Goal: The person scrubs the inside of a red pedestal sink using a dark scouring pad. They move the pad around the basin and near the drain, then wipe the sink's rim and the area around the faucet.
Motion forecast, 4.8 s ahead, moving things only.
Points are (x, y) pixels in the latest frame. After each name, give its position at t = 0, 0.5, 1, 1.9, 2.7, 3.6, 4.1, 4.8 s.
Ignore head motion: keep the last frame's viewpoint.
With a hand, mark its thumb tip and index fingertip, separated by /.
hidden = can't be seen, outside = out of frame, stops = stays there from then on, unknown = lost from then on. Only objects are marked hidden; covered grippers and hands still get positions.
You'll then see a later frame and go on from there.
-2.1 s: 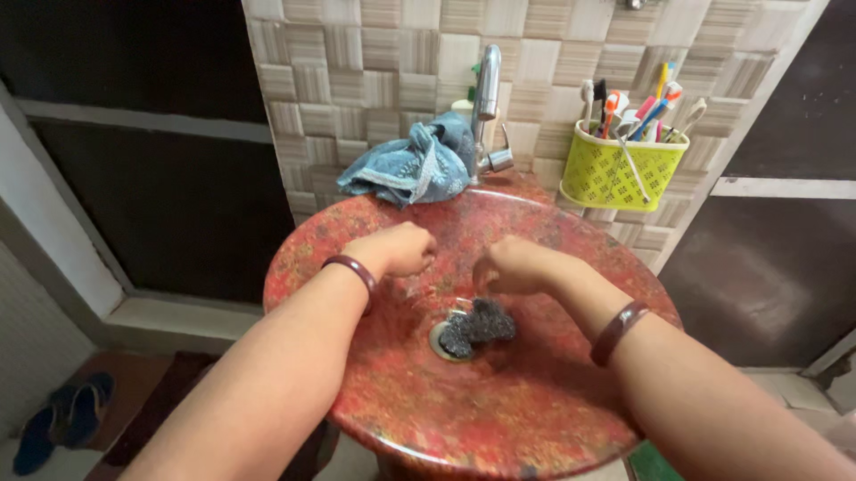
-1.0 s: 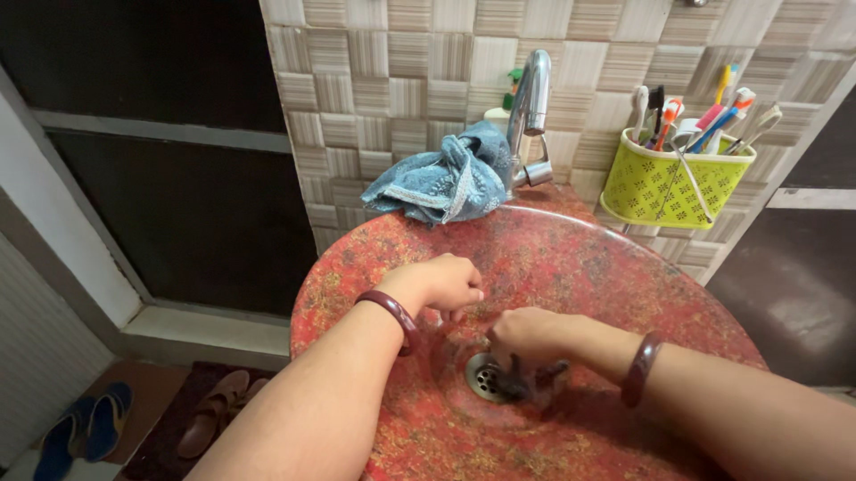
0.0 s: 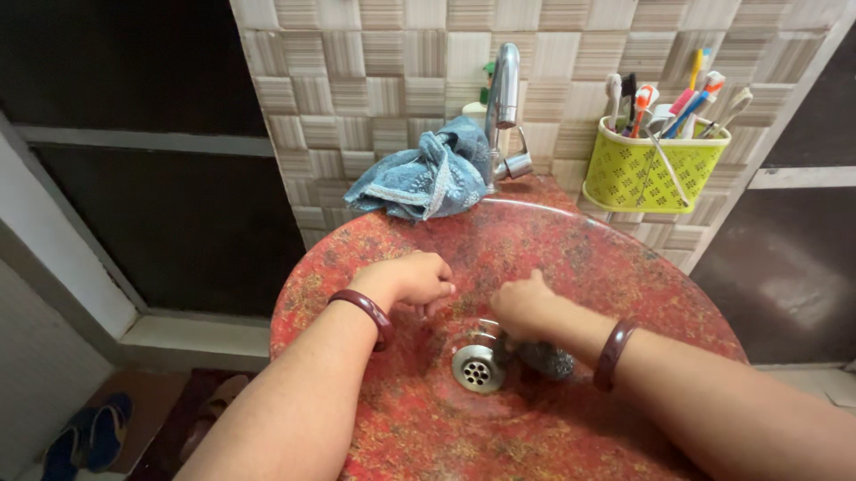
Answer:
dark steel scouring pad: (538, 358) (524, 372) (512, 364) (534, 369) (515, 377) (534, 382) (526, 402) (497, 395)
right hand: (512, 352)/(508, 317) (490, 358)/(474, 340) (473, 338)/(462, 329) (501, 360)/(497, 349) (479, 333)/(483, 331) (500, 367)/(497, 347) (502, 392)/(497, 376) (488, 363)/(488, 351)

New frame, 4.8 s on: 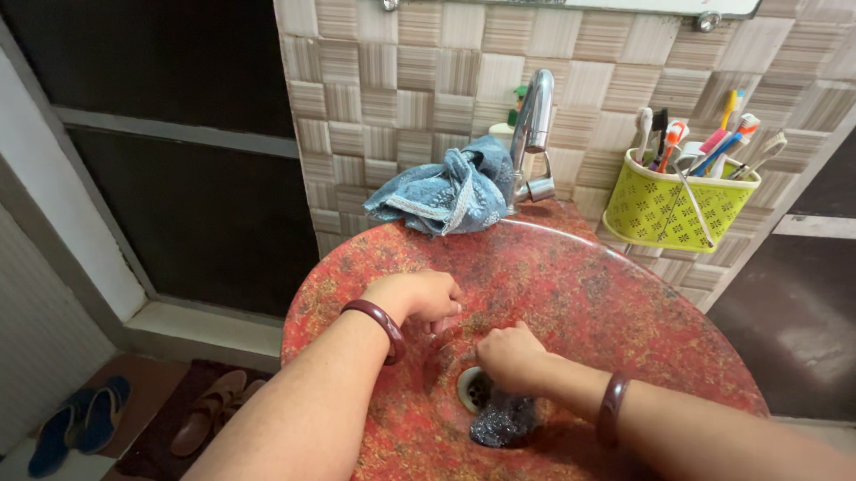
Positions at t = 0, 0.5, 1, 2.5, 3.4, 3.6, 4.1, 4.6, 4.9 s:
dark steel scouring pad: (504, 417) (471, 412) (481, 397) (495, 387) (487, 391) (481, 353) (492, 374) (479, 377) (482, 385)
left hand: (458, 308)/(451, 315) (509, 414)/(501, 382) (485, 414)/(484, 387) (492, 397)/(506, 387) (482, 402)/(495, 391) (479, 361)/(491, 359) (488, 373)/(496, 369) (489, 377)/(504, 369) (489, 378)/(499, 374)
right hand: (498, 383)/(498, 370) (554, 267)/(565, 261) (546, 334)/(532, 330) (547, 320)/(539, 302) (566, 358)/(562, 346) (573, 352)/(573, 344) (570, 354)/(571, 348) stops

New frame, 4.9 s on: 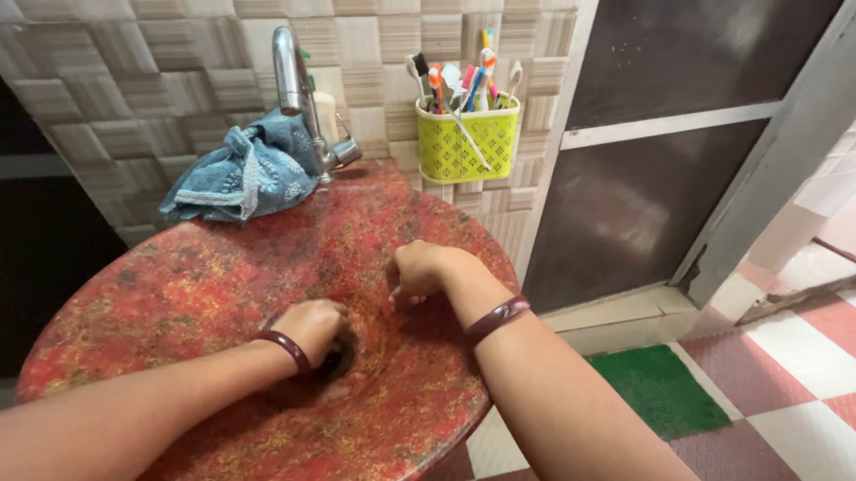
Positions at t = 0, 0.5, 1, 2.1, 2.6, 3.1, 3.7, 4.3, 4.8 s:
dark steel scouring pad: (330, 351) (342, 341) (343, 342) (337, 281) (377, 348) (341, 380) (365, 372) (357, 379) (337, 369)
left hand: (337, 342)/(345, 336) (342, 348)/(345, 338) (345, 350)/(350, 342) (359, 249)/(354, 243) (320, 277)/(337, 275) (318, 273)/(331, 269) (314, 272)/(325, 270) (294, 291)/(306, 294) (292, 293)/(301, 297)
right hand: (401, 298)/(404, 294) (398, 299)/(402, 294) (399, 296)/(405, 295) (339, 294)/(337, 241) (388, 358)/(375, 339) (348, 362)/(325, 367) (366, 355)/(355, 367) (368, 360)/(360, 364) (342, 363)/(329, 358)

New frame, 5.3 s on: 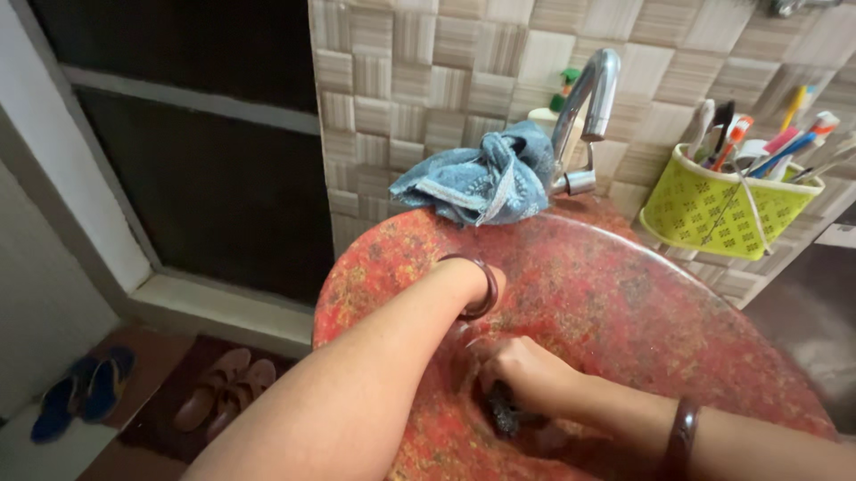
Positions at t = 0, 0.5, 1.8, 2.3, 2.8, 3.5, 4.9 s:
dark steel scouring pad: (506, 409) (502, 405) (530, 429) (510, 399) (502, 413) (496, 410) (501, 420)
left hand: (480, 315)/(481, 320) (473, 316)/(472, 322) (466, 320)/(469, 323) (465, 322)/(478, 325) (472, 315)/(488, 320) (465, 320)/(489, 315) (483, 311)/(496, 301)
right hand: (510, 383)/(493, 383) (509, 385)/(489, 389) (535, 409)/(527, 402) (505, 370)/(493, 370) (519, 408)/(512, 399) (512, 405)/(490, 398) (524, 404)/(511, 398)

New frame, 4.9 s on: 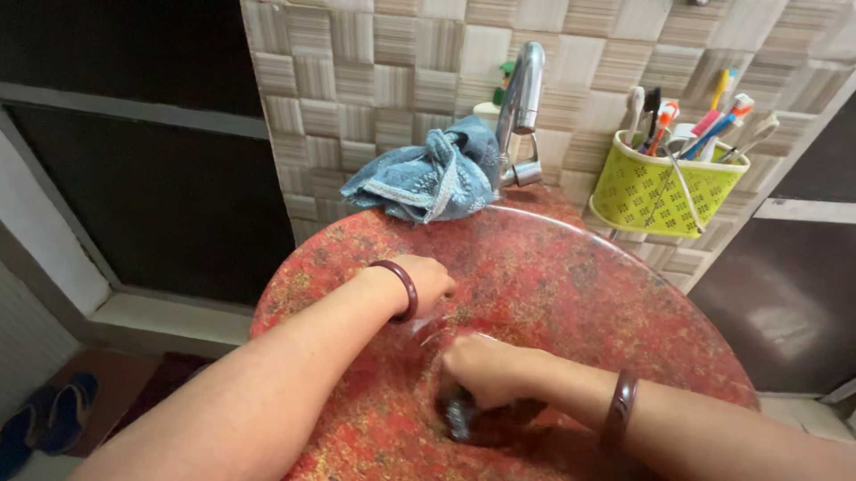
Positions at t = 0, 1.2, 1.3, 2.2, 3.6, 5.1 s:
dark steel scouring pad: (460, 412) (497, 385) (467, 411) (461, 405) (417, 380) (496, 312)
left hand: (436, 305)/(450, 294) (436, 307)/(445, 302) (438, 309)/(445, 304) (439, 310)/(441, 305) (420, 299)/(439, 300) (413, 295)/(432, 298)
right hand: (482, 394)/(470, 389) (477, 379)/(478, 377) (484, 402)/(477, 397) (485, 408)/(476, 389) (429, 403)/(423, 385) (511, 325)/(494, 304)

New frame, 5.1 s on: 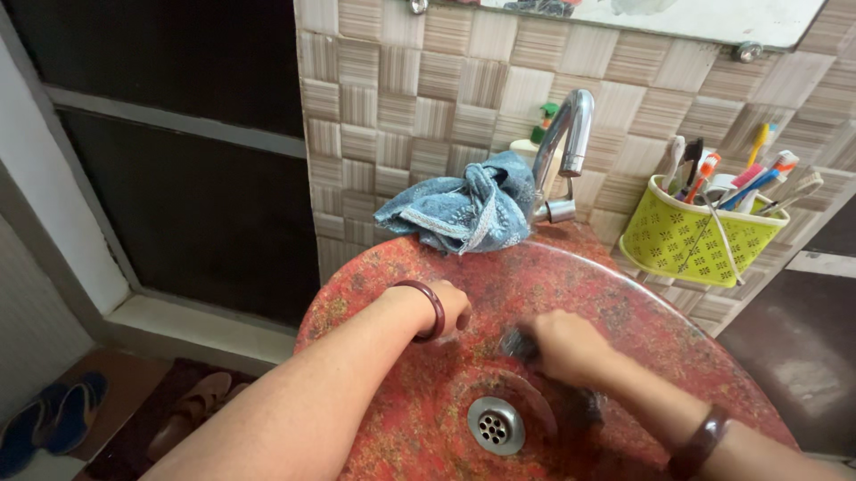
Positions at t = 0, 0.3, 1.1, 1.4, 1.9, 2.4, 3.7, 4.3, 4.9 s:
dark steel scouring pad: (524, 347) (483, 433) (526, 439) (490, 429) (505, 434) (544, 471) (495, 340) (563, 276) (470, 317)
left hand: (442, 323)/(460, 327) (442, 323)/(459, 326) (462, 334)/(474, 332) (470, 335)/(483, 334) (453, 341)/(474, 343) (441, 333)/(462, 339) (435, 331)/(456, 331) (449, 316)/(462, 312) (446, 310)/(452, 311)
right hand: (540, 362)/(522, 338) (506, 436)/(488, 425) (501, 458)/(495, 440) (502, 449)/(491, 428) (527, 453)/(494, 432) outside/(523, 473) (516, 331)/(514, 331) (567, 284)/(573, 277) (489, 340)/(492, 330)

